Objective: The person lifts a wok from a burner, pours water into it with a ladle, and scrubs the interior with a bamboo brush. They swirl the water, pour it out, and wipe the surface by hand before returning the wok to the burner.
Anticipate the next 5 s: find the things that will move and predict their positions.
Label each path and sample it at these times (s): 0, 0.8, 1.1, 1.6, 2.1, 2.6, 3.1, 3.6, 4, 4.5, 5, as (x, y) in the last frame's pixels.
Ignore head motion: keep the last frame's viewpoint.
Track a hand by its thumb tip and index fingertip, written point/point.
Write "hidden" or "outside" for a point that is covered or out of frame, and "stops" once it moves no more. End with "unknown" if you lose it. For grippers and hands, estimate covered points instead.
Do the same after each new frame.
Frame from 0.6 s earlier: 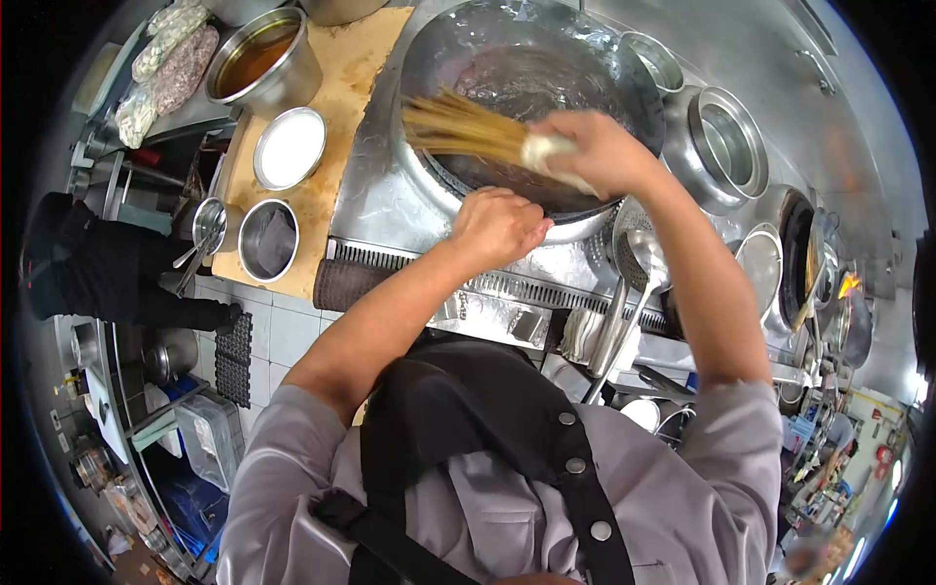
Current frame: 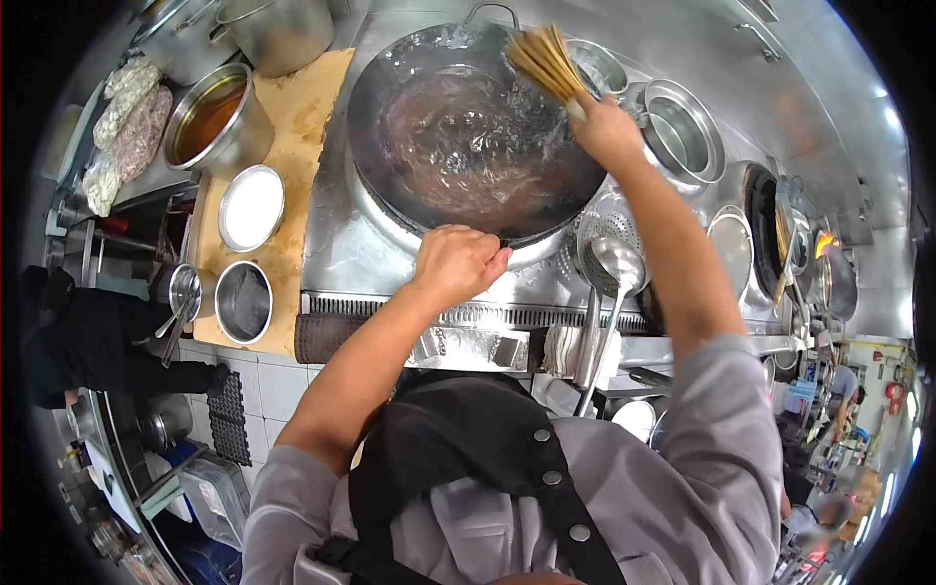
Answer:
large black wok: (475, 132) (477, 137) (481, 132) (484, 143) (477, 143) (480, 146) (489, 143) (509, 132) (521, 136) (583, 167) (478, 146)
bamboo wok brush: (554, 72) (528, 214) (551, 82) (434, 197) (670, 169) (607, 298) (619, 367) (584, 342) (616, 176) (594, 230) (670, 176)
left hand: (508, 251)/(482, 260) (497, 256)/(473, 261) (486, 253)/(465, 258) (465, 261)/(460, 253) (414, 211)/(438, 220) (397, 189)/(415, 203) (388, 186)/(389, 186) (390, 165)/(388, 171) (436, 171)/(418, 163) (478, 285)/(458, 272) (436, 215)/(436, 218)
right hand: (578, 125)/(581, 100) (572, 246)/(562, 225) (569, 132)/(571, 110) (479, 224)/(476, 200) (688, 251)/(695, 213) (607, 359)/(623, 331) (604, 423)/(621, 400) (577, 419)/(595, 387) (608, 228)/(616, 205) (602, 271)/(603, 243) (663, 252)/(688, 221)

